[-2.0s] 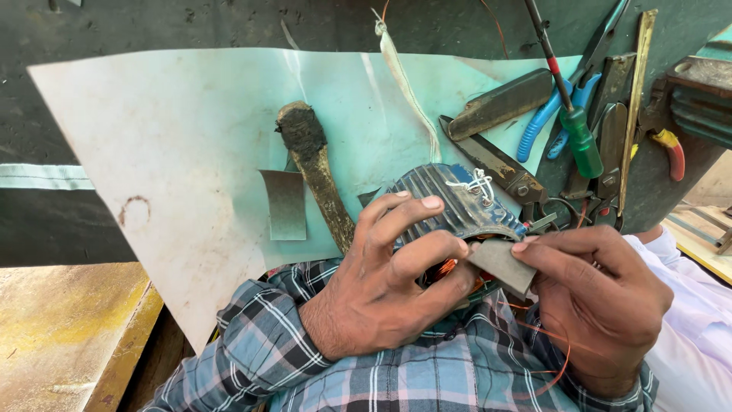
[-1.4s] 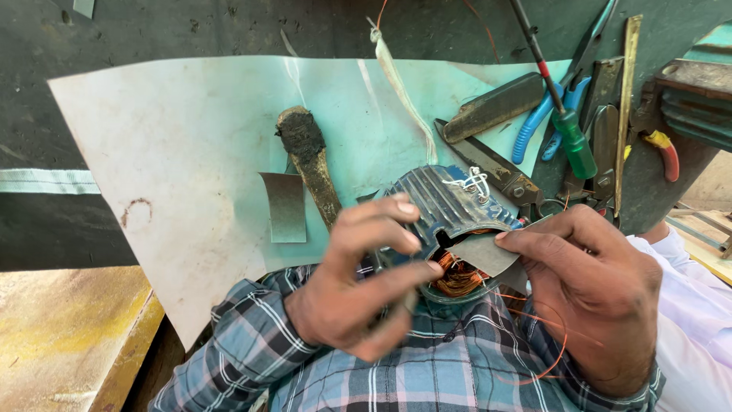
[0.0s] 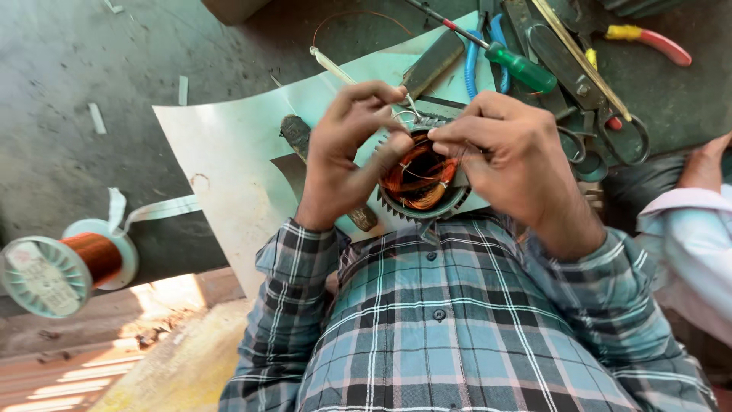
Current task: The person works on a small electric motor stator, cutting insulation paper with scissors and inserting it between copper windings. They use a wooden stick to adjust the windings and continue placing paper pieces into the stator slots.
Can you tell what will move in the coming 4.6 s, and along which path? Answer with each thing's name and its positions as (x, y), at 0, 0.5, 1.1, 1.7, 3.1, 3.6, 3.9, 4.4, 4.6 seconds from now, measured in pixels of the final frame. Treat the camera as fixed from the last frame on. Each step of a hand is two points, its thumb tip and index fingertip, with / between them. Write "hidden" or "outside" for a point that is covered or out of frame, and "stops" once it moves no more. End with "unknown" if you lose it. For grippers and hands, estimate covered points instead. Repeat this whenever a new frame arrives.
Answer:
small motor stator with copper windings: (421, 169) (423, 170) (396, 167) (402, 157) (410, 203) (413, 209) (398, 207) (375, 204) (375, 187)
left hand: (406, 140)/(405, 122) (375, 146)/(381, 117) (395, 141)/(386, 135) (399, 132)/(389, 126) (367, 185)/(368, 172) (414, 162)/(395, 151) (387, 181)/(352, 137) (371, 183)/(317, 146) (379, 198)/(366, 177)
right hand: (451, 142)/(442, 125) (502, 77)/(487, 47) (426, 136)/(446, 122) (438, 135)/(460, 137) (499, 140)/(503, 132) (426, 167)/(448, 161) (426, 186)/(435, 159) (405, 191)/(431, 126) (412, 199)/(429, 159)

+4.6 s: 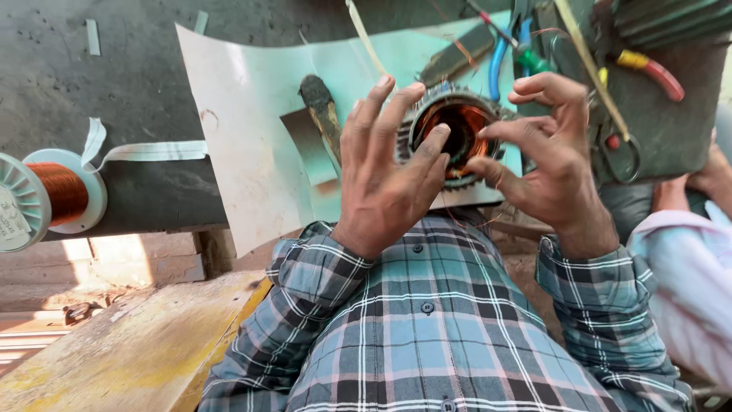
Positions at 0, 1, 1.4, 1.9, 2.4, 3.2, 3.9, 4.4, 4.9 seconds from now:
small motor stator with copper windings: (453, 137) (459, 131) (459, 131) (459, 131) (459, 139) (446, 140) (452, 126) (448, 136) (464, 100)
left hand: (441, 159)/(438, 131) (445, 136)/(434, 130) (344, 184)/(354, 179) (230, 203)/(220, 196) (443, 146)/(450, 114) (420, 155)/(434, 129) (347, 156)/(348, 145) (407, 196)/(395, 113) (451, 163)/(416, 74)
right hand: (466, 168)/(489, 133) (581, 118)/(581, 100) (471, 157)/(474, 147) (587, 153)/(579, 193) (467, 174)/(458, 125) (469, 164)/(457, 133) (468, 119)/(424, 5) (485, 97)/(446, 66) (525, 43)/(469, 30)

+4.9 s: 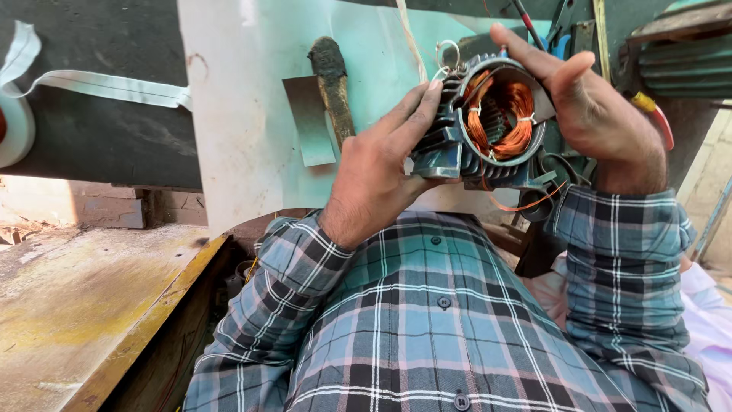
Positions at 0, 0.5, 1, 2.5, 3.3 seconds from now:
small motor stator with copper windings: (486, 120) (492, 117) (485, 120) (489, 130) (495, 134)
grey insulation paper piece: (543, 105) (547, 96) hidden (541, 119) (547, 122)
thin flat wooden stick: (602, 44) (602, 44) (602, 44) (585, 81) (712, 136)
left hand: (452, 182)/(439, 77) (465, 181)/(441, 70) (465, 185)/(449, 74) (453, 184)/(445, 87) (454, 190)/(453, 91)
right hand: (573, 77)/(504, 35) (581, 66)/(497, 41) (542, 130)/(530, 109) (586, 143)/(609, 143) (677, 195)/(689, 180)

